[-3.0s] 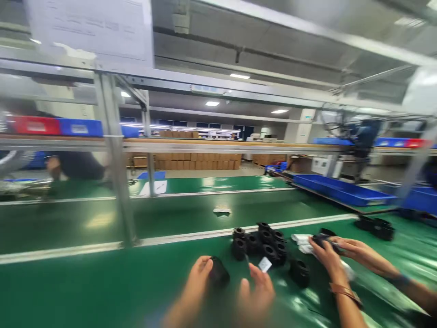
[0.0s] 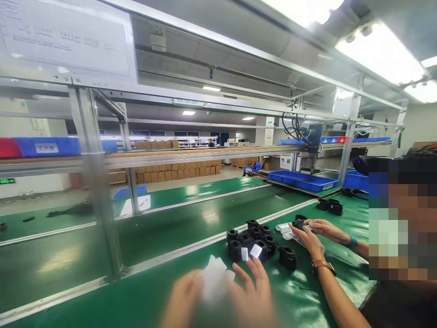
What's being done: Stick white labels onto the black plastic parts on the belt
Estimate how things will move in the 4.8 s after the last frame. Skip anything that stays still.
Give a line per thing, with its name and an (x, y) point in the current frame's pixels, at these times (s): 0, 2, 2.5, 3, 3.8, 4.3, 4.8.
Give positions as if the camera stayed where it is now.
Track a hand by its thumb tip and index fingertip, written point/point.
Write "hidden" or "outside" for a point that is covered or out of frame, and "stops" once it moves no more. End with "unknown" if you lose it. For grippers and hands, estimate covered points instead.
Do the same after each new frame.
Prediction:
white backing paper strip: (214, 278) (193, 313) (191, 318) outside (181, 308) (197, 293) (207, 284)
small white label: (244, 254) (248, 256) (232, 253) (218, 250) (207, 295) (241, 265) (264, 245)
small white label: (256, 251) (251, 251) (238, 248) (227, 244) (203, 273) (241, 254) (270, 240)
left hand: (207, 279)/(211, 282) (200, 299)/(204, 287) (196, 320)/(207, 309) (197, 306)/(190, 326) (174, 314)/(179, 326) unknown
right hand: (236, 276)/(255, 260) (234, 273)/(242, 261) unknown

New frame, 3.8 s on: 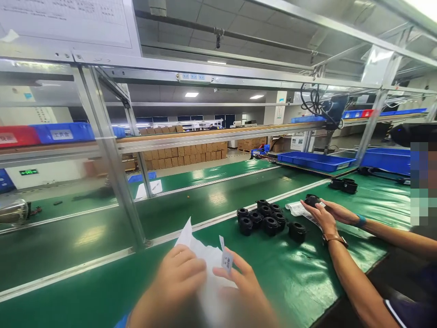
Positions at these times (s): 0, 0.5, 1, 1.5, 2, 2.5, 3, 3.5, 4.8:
white backing paper strip: (208, 269) (218, 259) (225, 253) (213, 231) (178, 200) (200, 205) (209, 201) (212, 208) (214, 200)
small white label: (227, 261) (256, 238) (278, 221) (263, 219) hidden hidden hidden hidden hidden
small white label: (222, 243) (256, 229) (284, 217) (266, 214) (252, 229) (250, 232) (251, 233) hidden hidden

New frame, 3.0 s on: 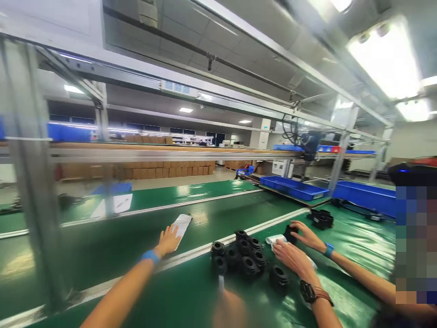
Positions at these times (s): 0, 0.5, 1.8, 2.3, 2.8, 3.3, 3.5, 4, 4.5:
white backing paper strip: (180, 228) (182, 237) (185, 227) (174, 245) stops
small white label: hidden hidden hidden (209, 312) (156, 317) (138, 313) (143, 323) (138, 306) outside
small white label: (221, 282) hidden hidden (222, 281) (173, 275) (152, 270) (158, 279) (158, 279) (125, 311)
left hand: (181, 240)/(179, 229) (182, 232)/(183, 231) (189, 231)/(184, 218) outside/(143, 305) outside outside outside outside outside
right hand: (288, 235)/(283, 233) (288, 226)/(283, 226) (278, 245)/(280, 248) (246, 288)/(242, 270) (161, 326)/(179, 280) (143, 317)/(158, 276) (145, 322)/(161, 283) outside/(160, 283) outside/(131, 318)

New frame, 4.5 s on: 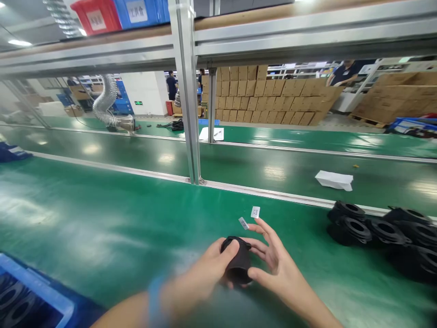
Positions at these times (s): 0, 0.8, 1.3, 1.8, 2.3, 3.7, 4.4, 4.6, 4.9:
black plastic cylindrical part: (236, 260) (231, 240) (231, 237) (232, 240) (238, 246) (241, 251) stops
small white label: (244, 223) (253, 220) (259, 241) (255, 247) (250, 253) (246, 260) stops
small white label: (255, 212) (266, 210) (266, 217) (259, 222) (260, 221) (261, 227) stops
left hand: (235, 238)/(243, 245) (227, 228)/(234, 228) (224, 225)/(235, 228) (227, 227)/(236, 229) (236, 236)/(233, 228) (238, 244)/(235, 231) stops
right hand: (254, 263)/(257, 219) (257, 242)/(266, 218) (266, 238)/(269, 227) (261, 242)/(262, 230) (254, 244)/(260, 227) (251, 252)/(259, 231) stops

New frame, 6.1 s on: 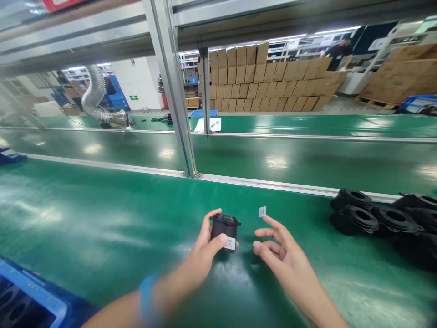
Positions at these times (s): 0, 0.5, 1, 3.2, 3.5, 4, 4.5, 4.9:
black plastic cylindrical part: (225, 231) (231, 240) (230, 241) (218, 212) stops
black plastic cylindrical part: (354, 220) (354, 220) (354, 220) (280, 232) (249, 257) (247, 261) (245, 265) (241, 255)
small white label: (230, 243) (230, 248) (224, 249) (218, 221) stops
small white label: (262, 211) (253, 210) (254, 216) (297, 197) (256, 206) (255, 212) (255, 218) (252, 216)
left hand: (227, 233)/(221, 213) (230, 241)/(233, 226) (241, 256)/(238, 234) (232, 247)/(236, 235) (233, 244)/(248, 249) unknown
right hand: (255, 238)/(262, 218) (241, 257)/(251, 219) (239, 259)/(252, 223) (296, 234)/(297, 204) (256, 268)/(253, 214) unknown

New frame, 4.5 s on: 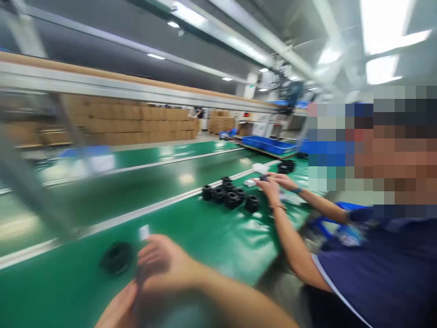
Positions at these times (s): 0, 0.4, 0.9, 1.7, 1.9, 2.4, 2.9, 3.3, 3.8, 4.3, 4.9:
black plastic cylindrical part: (145, 278) (144, 276) (153, 281) (141, 272) (134, 269) (135, 270) (137, 272) stops
small white label: (144, 233) (148, 233) (141, 241) (158, 238) (160, 241) (155, 249) (150, 265) (146, 276) stops
right hand: (149, 298)/(149, 237) (156, 247)/(153, 237) (152, 252)/(148, 245) (163, 241)/(164, 242) (163, 240)/(164, 245) (156, 246)/(162, 255) (150, 260)/(158, 269) (147, 270)/(155, 279) stops

